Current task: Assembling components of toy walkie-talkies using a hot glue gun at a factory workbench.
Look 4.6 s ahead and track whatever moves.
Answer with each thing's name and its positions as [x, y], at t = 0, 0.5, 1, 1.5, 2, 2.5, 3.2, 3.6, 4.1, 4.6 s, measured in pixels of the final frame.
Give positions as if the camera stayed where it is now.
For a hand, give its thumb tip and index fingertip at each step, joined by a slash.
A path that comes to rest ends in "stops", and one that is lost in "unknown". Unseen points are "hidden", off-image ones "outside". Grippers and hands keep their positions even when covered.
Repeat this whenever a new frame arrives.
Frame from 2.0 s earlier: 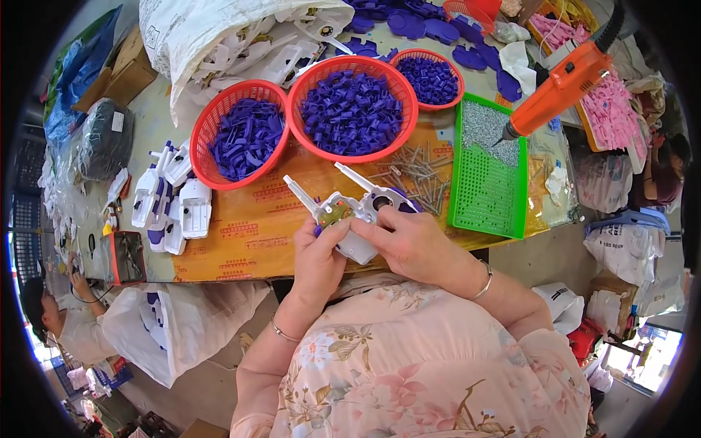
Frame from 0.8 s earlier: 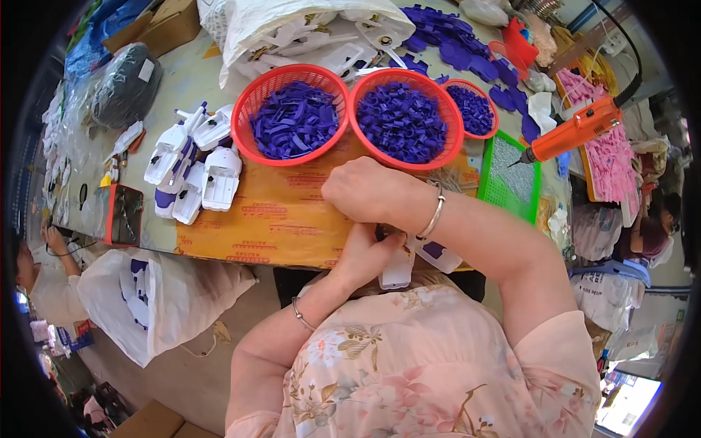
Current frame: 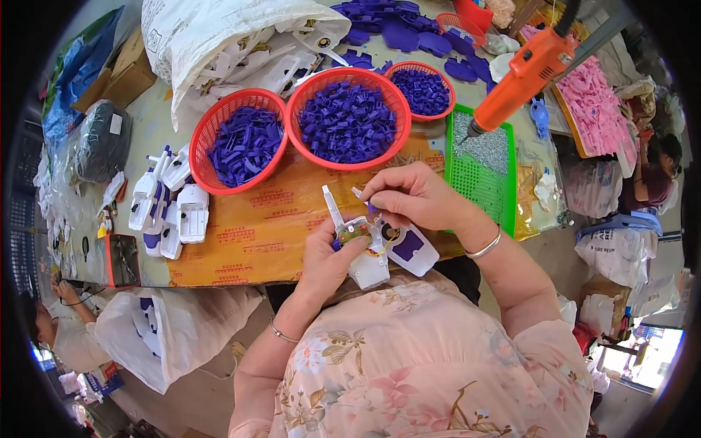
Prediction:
white toy walkie-talkie body: [365, 254] [362, 253] [362, 256] [356, 255] [324, 252] [329, 252] [334, 252] [337, 249] [343, 240] [338, 232]
purple and white walkie-talkie front cover: [409, 246] [409, 246] [409, 246] [409, 246] [367, 249] [349, 231] [369, 234] [368, 234] [361, 228] [366, 227]
small purple knob: [372, 208] [368, 213] [363, 220] [356, 216] [312, 212] [310, 208] [321, 209] [318, 207] [329, 196] hidden
left hand: [367, 240]/[365, 221] [366, 237]/[364, 219] [367, 240]/[367, 220] [360, 237]/[359, 218] [319, 236]/[317, 217] [319, 232]/[316, 208] [330, 229]/[329, 211] [332, 227]/[329, 209] [337, 220]/[341, 200] [354, 244]/[340, 204]
right hand: [376, 199]/[369, 202] [374, 205]/[362, 208] [370, 214]/[358, 216] [366, 212]/[352, 211] [373, 235]/[377, 240] [354, 256]/[357, 251] [365, 264]/[364, 218] [363, 277]/[362, 216] [356, 261]/[360, 206] [362, 263]/[361, 205]

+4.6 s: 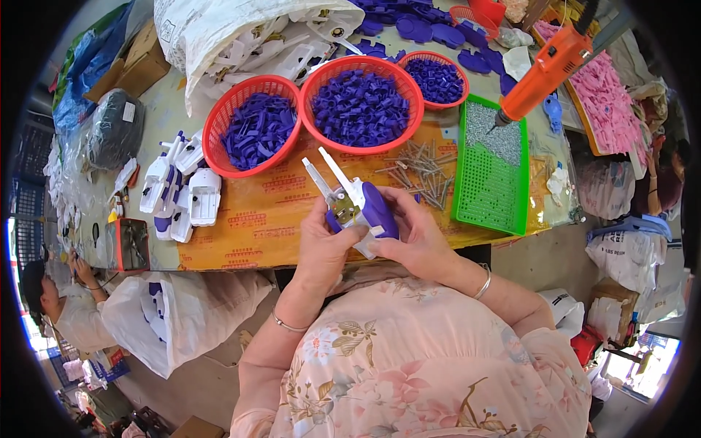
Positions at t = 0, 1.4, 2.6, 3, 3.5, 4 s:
white toy walkie-talkie body: [348, 217] [365, 214] [365, 212] [366, 212] [359, 212] [349, 215]
purple and white walkie-talkie front cover: [377, 211] [376, 210] [375, 209] [376, 209] [368, 212] [352, 226]
small purple knob: hidden [349, 180] [350, 178] [352, 180] [337, 186] [305, 211]
left hand: [364, 229]/[352, 189] [350, 221]/[359, 198] [352, 223]/[361, 195] [364, 222]/[364, 199] [357, 226]/[349, 198] [340, 242]/[333, 200]
right hand: [372, 248]/[372, 191] [375, 241]/[388, 184] [378, 243]/[394, 184] [377, 243]/[396, 187] [387, 230]/[391, 189] [390, 244]/[390, 219]

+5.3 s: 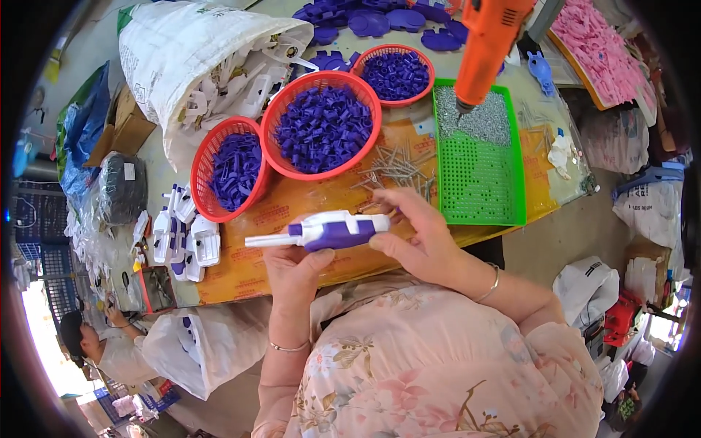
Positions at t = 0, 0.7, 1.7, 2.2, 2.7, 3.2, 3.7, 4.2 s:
white toy walkie-talkie body: [334, 226] [351, 251] [358, 243] [352, 260] [344, 268] [281, 303] [314, 307] [331, 310]
purple and white walkie-talkie front cover: [340, 235] [364, 258] [367, 249] [353, 275] [341, 284] [282, 311] [312, 312] [330, 316]
small purple knob: [296, 230] [344, 249] hidden hidden hidden [291, 286] [337, 290] [352, 285]
small purple antenna cap: hidden hidden hidden hidden [393, 215] [375, 225] [360, 233] [349, 245]
left hand: [334, 251]/[320, 217] [359, 273]/[345, 237] [354, 280]/[341, 268] [348, 237]/[343, 217] [333, 238]/[338, 230] [276, 269]/[282, 265] [336, 266]/[340, 271] [349, 263]/[351, 250]
right hand: [373, 241]/[374, 202] [356, 276]/[346, 237] [386, 226]/[375, 201] [348, 263]/[347, 220] [346, 260]/[342, 210] [409, 213]/[403, 207] [370, 234]/[363, 230] [357, 245]/[352, 242]

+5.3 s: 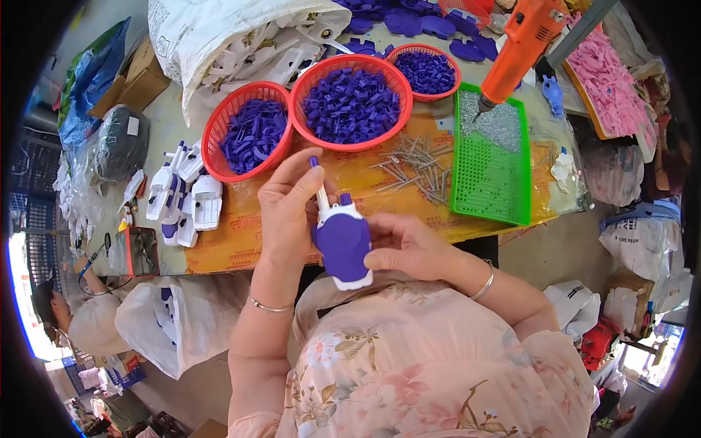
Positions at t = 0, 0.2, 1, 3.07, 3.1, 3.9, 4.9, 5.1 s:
white toy walkie-talkie body: [344, 245] [361, 218] [355, 209] [184, 209] stops
purple and white walkie-talkie front cover: [344, 246] [362, 215] [369, 203] [185, 208] stops
small purple knob: [345, 199] [359, 168] hidden hidden hidden hidden hidden hidden
small purple antenna cap: [314, 162] [330, 134] [353, 107] hidden hidden hidden hidden hidden
white walkie-talkie back shell with circuit board: hidden hidden hidden hidden hidden hidden [306, 17] [279, 0]
left hand: [322, 172]/[324, 154] [298, 168]/[307, 153] [373, 255]/[366, 240] [270, 96]/[254, 76] [279, 88]/[266, 68] [305, 74]/[305, 49] [287, 14]/[302, 11] outside
right hand: [366, 254]/[352, 229] [380, 224]/[358, 211] [384, 222]/[360, 205] [369, 238]/[366, 221] [368, 239]/[365, 222] [362, 251]/[360, 232] [361, 249]/[358, 232] [361, 245]/[358, 228]

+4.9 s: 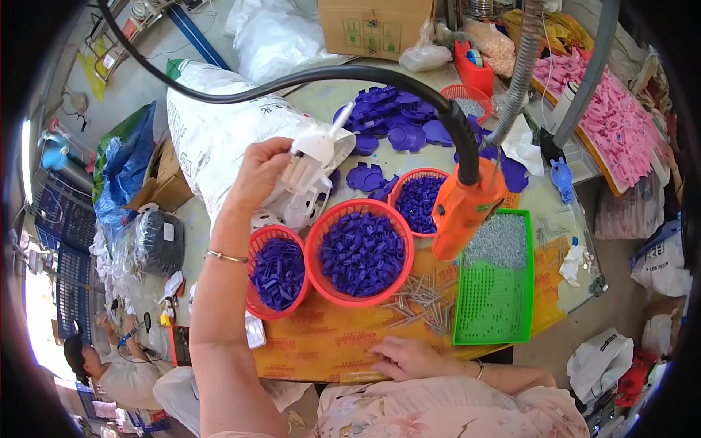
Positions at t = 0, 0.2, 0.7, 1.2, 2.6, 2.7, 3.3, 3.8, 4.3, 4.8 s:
white walkie-talkie back shell with circuit board: [308, 159] [276, 151] [212, 217] [290, 345] [321, 360] [320, 357] [331, 357] [368, 389] [349, 394] [353, 391]
white walkie-talkie front shell with speaker: [307, 205] [302, 206] [310, 236] [343, 380] [367, 348] [369, 351] [375, 360] [372, 339] [358, 342] [371, 366]
left hand: [289, 158]/[302, 151] [257, 151]/[270, 139] [177, 214]/[194, 180] [275, 352]/[286, 328] [294, 355]/[334, 334] [292, 354]/[334, 331] [336, 363]/[344, 340] [352, 365]/[375, 360] [320, 360]/[362, 358] [331, 362]/[350, 352]
right hand: [376, 369]/[373, 354] [375, 366]/[373, 352] [377, 353]/[377, 342] [378, 353]/[368, 335] [377, 383]/[357, 364] [380, 379]/[363, 359] [389, 346]/[375, 341] [367, 353]/[364, 340] [377, 354]/[375, 334] [384, 372]/[372, 358]

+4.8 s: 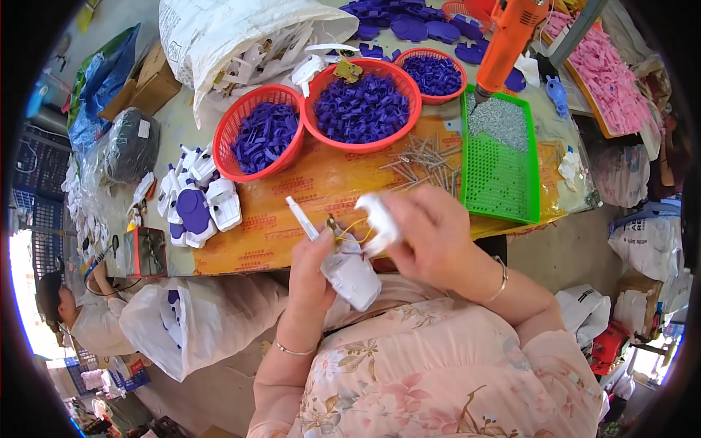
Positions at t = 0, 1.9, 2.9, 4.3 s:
white walkie-talkie back shell with circuit board: [349, 274] [368, 260] [373, 258] [376, 258]
white walkie-talkie front shell with speaker: [379, 222] [372, 300] [377, 298] [380, 297]
left hand: [324, 229]/[345, 222] [365, 258]/[384, 235] [356, 260]/[382, 229] [363, 256]/[380, 228]
right hand: [393, 233]/[384, 202] [379, 239]/[376, 227] [394, 245]/[395, 236] [388, 240]/[389, 234]

